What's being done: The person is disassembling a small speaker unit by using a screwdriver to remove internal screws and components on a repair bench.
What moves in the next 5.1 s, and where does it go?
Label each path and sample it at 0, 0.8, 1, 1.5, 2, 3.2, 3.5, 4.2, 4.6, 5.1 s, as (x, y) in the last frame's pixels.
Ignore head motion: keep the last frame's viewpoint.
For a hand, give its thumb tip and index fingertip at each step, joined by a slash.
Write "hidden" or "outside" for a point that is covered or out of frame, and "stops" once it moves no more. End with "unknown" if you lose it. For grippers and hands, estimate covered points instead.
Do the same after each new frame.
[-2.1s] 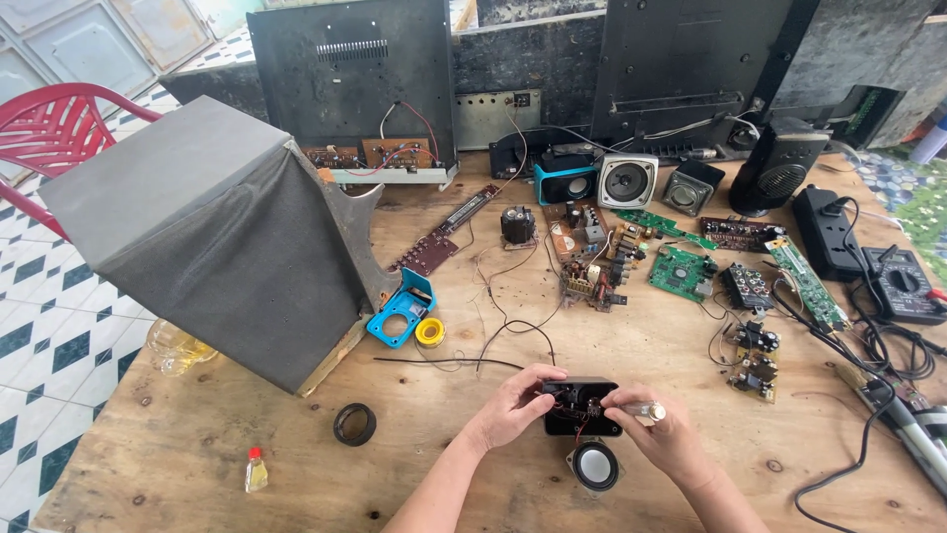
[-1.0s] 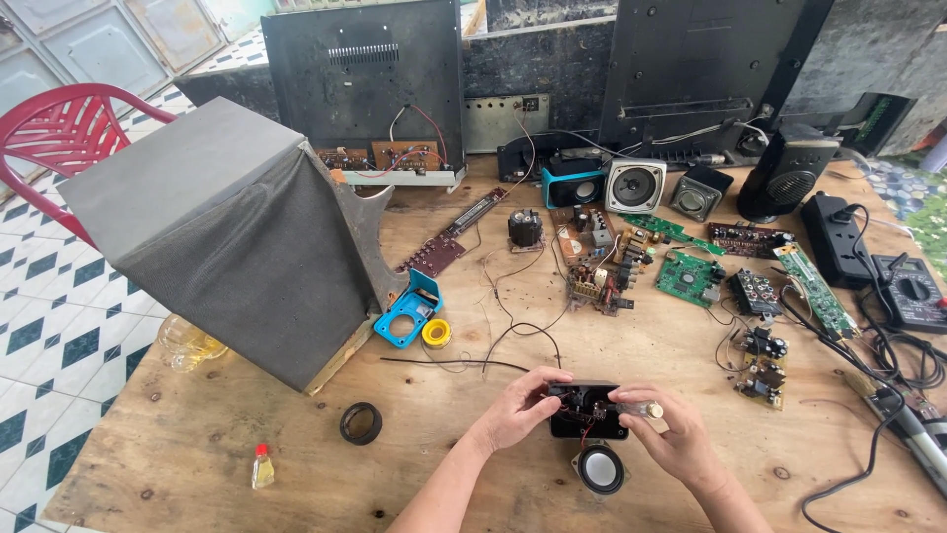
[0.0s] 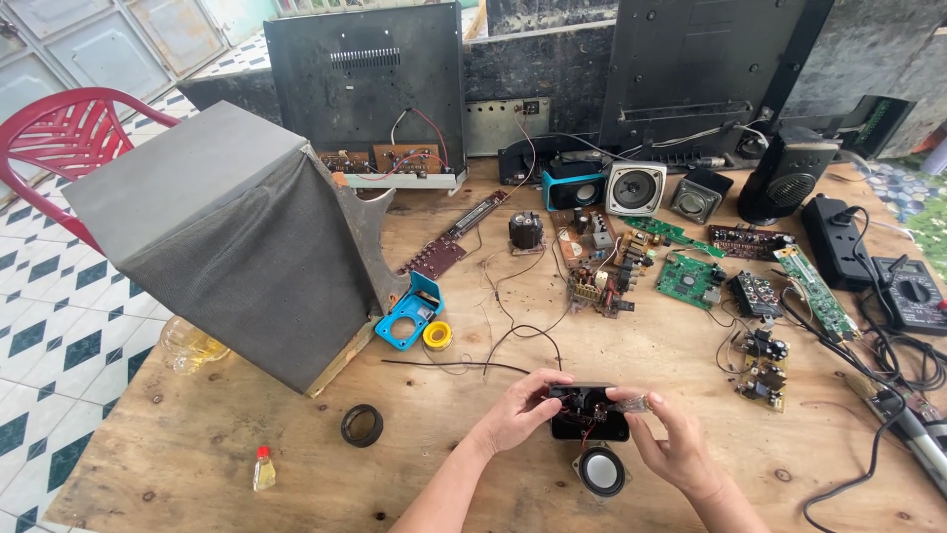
right hand: (633, 419)/(647, 396) (631, 426)/(632, 409) (622, 425)/(629, 405) (608, 425)/(633, 398) (622, 426)/(640, 408) (630, 421)/(637, 399) (631, 416)/(636, 392) (643, 411)/(660, 383) (638, 408)/(662, 379) (625, 417)/(661, 390)

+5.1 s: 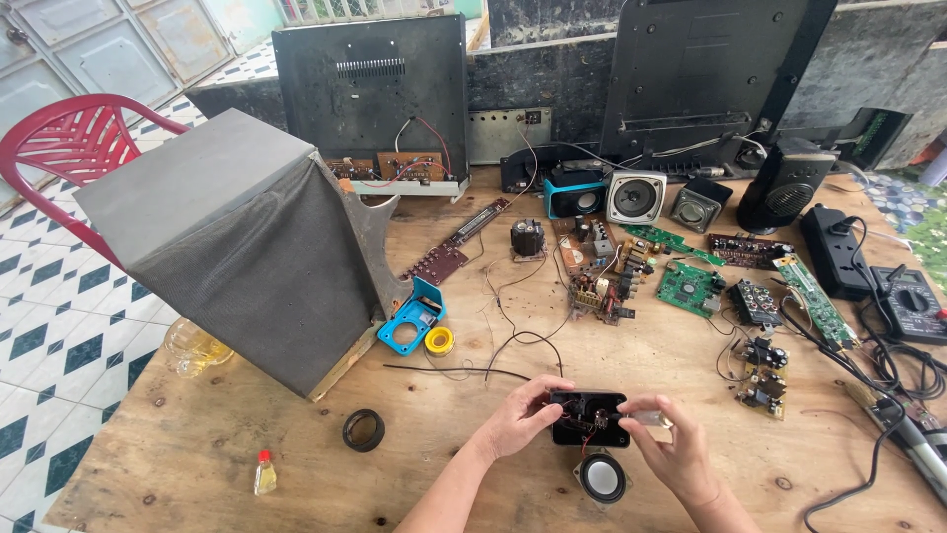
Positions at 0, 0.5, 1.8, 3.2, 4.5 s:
right hand: (626, 423)/(662, 396) (629, 433)/(655, 406) (617, 426)/(629, 398) (625, 421)/(630, 407) (625, 422)/(631, 409)

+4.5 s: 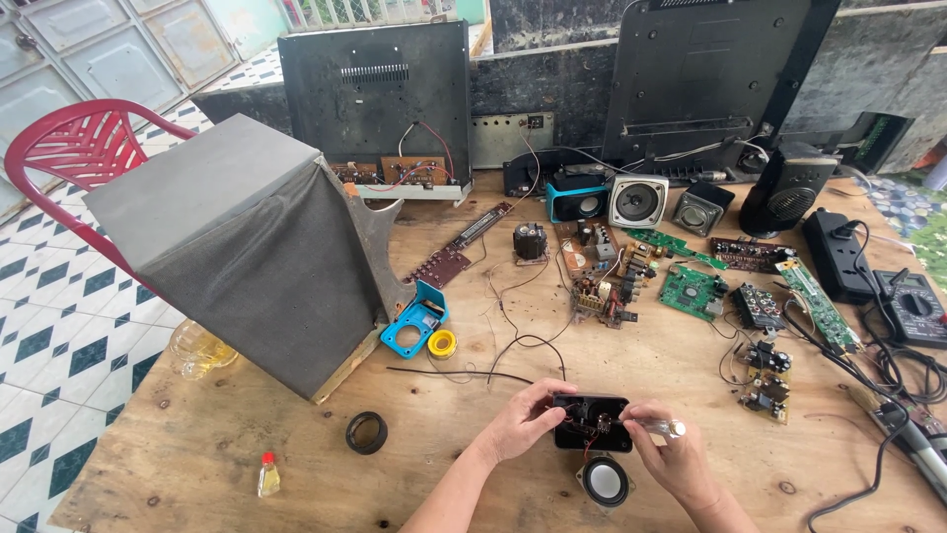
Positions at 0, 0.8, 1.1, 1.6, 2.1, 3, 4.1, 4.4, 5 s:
right hand: (628, 425)/(634, 413) (630, 426)/(633, 413) (630, 425)/(633, 414) (632, 427)/(636, 416) (632, 430)/(634, 418) (629, 430)/(631, 418) (628, 430)/(630, 418) (630, 429)/(632, 413) (636, 428)/(651, 397)

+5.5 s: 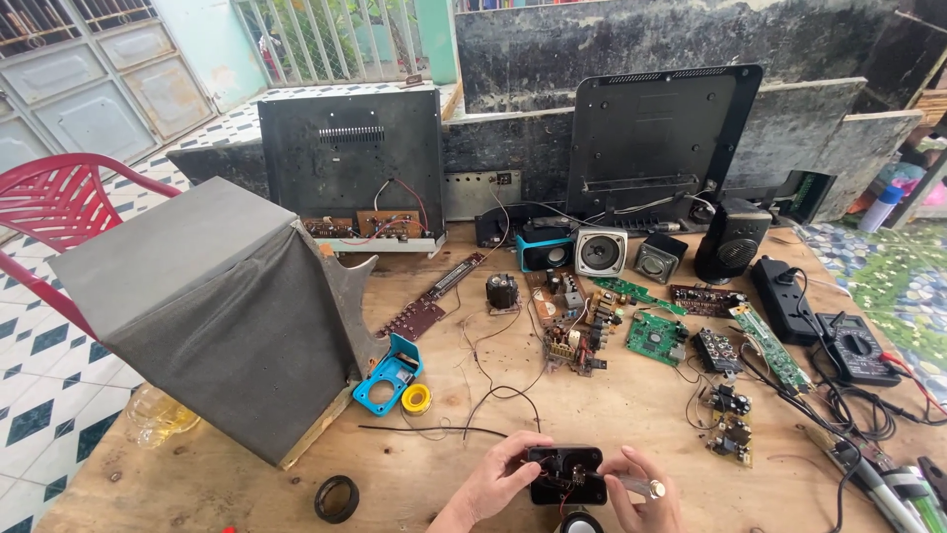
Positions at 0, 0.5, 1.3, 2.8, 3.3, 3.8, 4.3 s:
clear-handled screwdriver with metal cap: (630, 483) (630, 483) (630, 484) (630, 481) (674, 453) (647, 467) (644, 466)
right hand: (614, 479)/(623, 446) (612, 478)/(620, 447) (610, 479)/(620, 450) (613, 476)/(622, 447) (675, 442)/(686, 416) (644, 459)/(652, 438) (640, 456)/(649, 433)

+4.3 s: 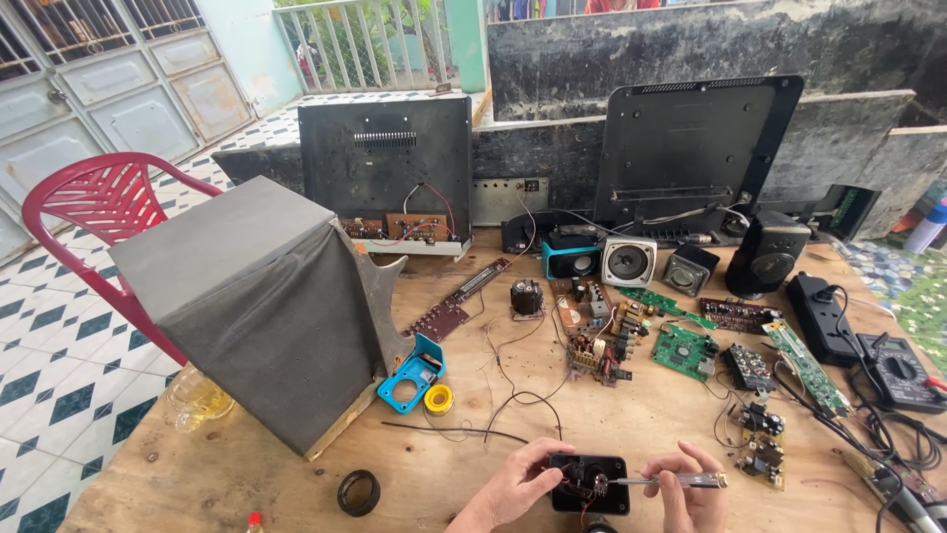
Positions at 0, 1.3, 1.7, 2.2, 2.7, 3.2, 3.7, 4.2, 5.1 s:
right hand: (667, 469)/(676, 447) (654, 468)/(659, 443) (648, 471)/(654, 442) (650, 471)/(655, 445) (649, 471)/(654, 442) (648, 471)/(656, 441) (649, 468)/(658, 440) (656, 472)/(682, 429) (657, 472)/(683, 431)

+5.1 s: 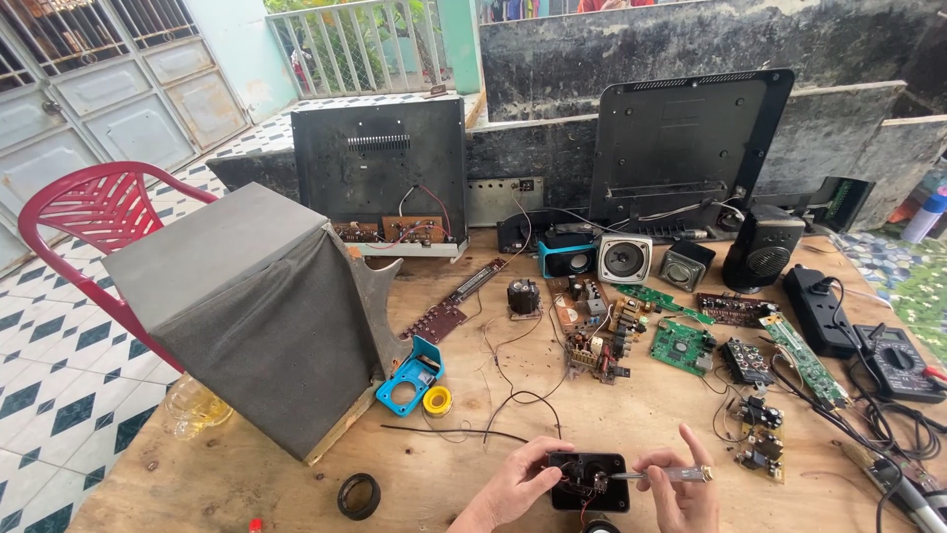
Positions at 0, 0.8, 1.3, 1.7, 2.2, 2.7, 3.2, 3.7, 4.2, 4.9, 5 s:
clear-handled screwdriver with metal cap: (663, 474) (665, 472) (662, 474) (662, 475) (661, 473) (662, 474) (659, 475) (657, 479) (652, 491) stops
right hand: (656, 469)/(681, 427) (658, 466)/(682, 424) (654, 467)/(678, 426) (653, 467)/(677, 425) (651, 468)/(675, 426) (650, 470)/(675, 426) (646, 469)/(670, 426) (641, 475)/(663, 431) (629, 486)/(643, 446) stops

